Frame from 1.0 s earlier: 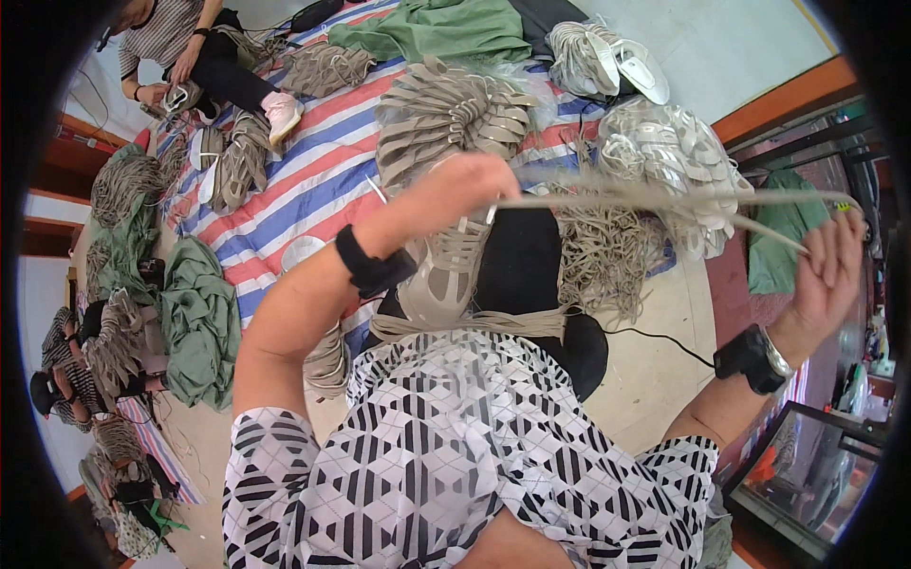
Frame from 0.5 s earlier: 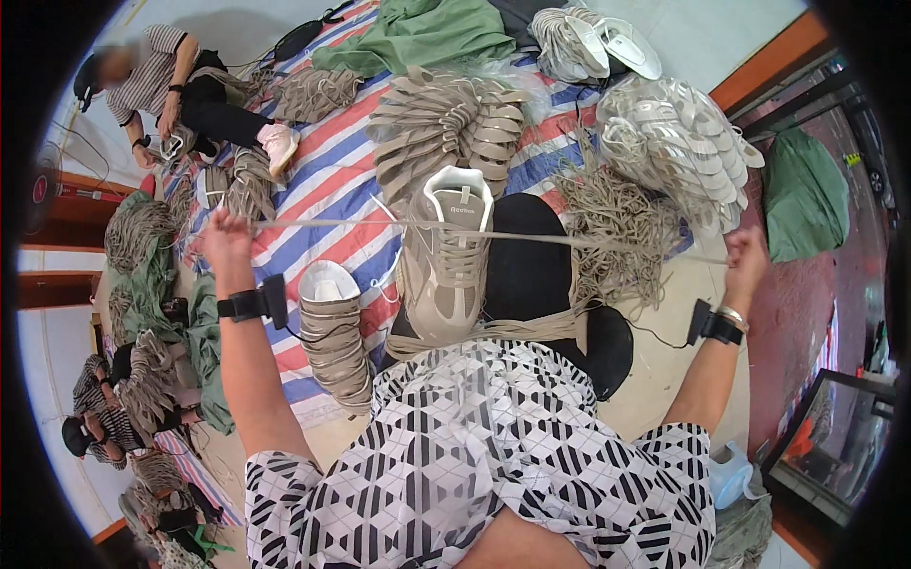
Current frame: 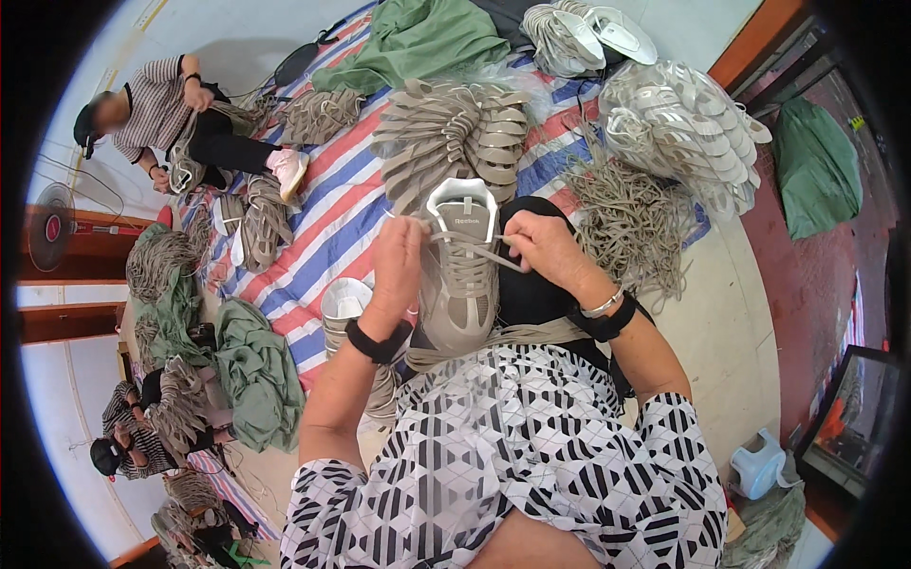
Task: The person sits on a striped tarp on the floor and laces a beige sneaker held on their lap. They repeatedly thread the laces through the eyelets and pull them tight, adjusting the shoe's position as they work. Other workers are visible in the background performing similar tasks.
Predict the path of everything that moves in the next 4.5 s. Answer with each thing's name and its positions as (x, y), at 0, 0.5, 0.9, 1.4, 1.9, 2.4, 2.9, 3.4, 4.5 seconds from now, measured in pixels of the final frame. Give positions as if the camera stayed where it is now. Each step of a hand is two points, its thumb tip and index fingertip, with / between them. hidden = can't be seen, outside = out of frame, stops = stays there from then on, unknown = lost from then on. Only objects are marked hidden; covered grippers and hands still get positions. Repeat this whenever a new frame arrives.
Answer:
beige sneaker upper with white lining: (460, 266) (456, 267) (458, 267) (458, 267) (458, 268) (453, 271) (442, 284) (442, 284) (456, 274)
beige shoelace: (465, 249) (463, 256) (466, 255) (470, 258) (467, 254) (464, 255) (450, 276) (469, 249) (459, 253)
left hand: (416, 226)/(418, 233) (416, 248)/(425, 249) (434, 246)/(437, 261) (444, 247)/(437, 253) (430, 249)/(440, 233) (443, 203)/(439, 206) (441, 204)/(465, 210) (354, 206)/(373, 209) (298, 224)/(311, 225)
right hand: (512, 235)/(513, 236) (500, 239)/(504, 237) (503, 243)/(505, 246) (502, 243)/(502, 244) (504, 240)/(500, 234) (466, 213)/(470, 212) (430, 233)/(436, 239) (597, 177)/(589, 188) (500, 238)/(508, 237)

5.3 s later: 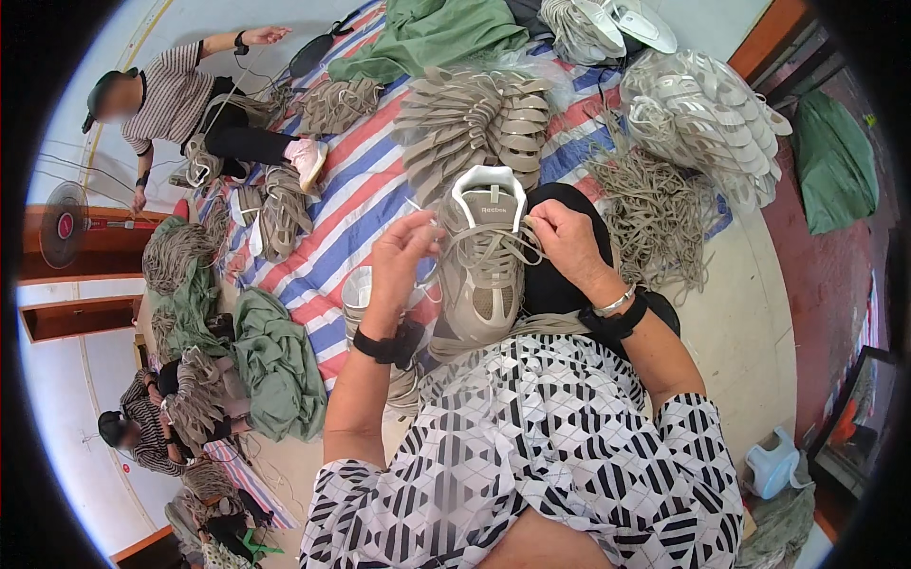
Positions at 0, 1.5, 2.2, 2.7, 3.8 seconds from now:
beige sneaker upper with white lining: (483, 256) (419, 276) (387, 288) (390, 295) (417, 282)
left hand: (431, 231)/(435, 219) (474, 216)/(466, 215) (472, 221)/(469, 224) (480, 212)/(466, 227) (428, 224)/(452, 238)
right hand: (533, 219)/(538, 219) (521, 218)/(526, 210) (492, 215)/(484, 214) (494, 218)/(497, 213) (584, 189)/(560, 201)

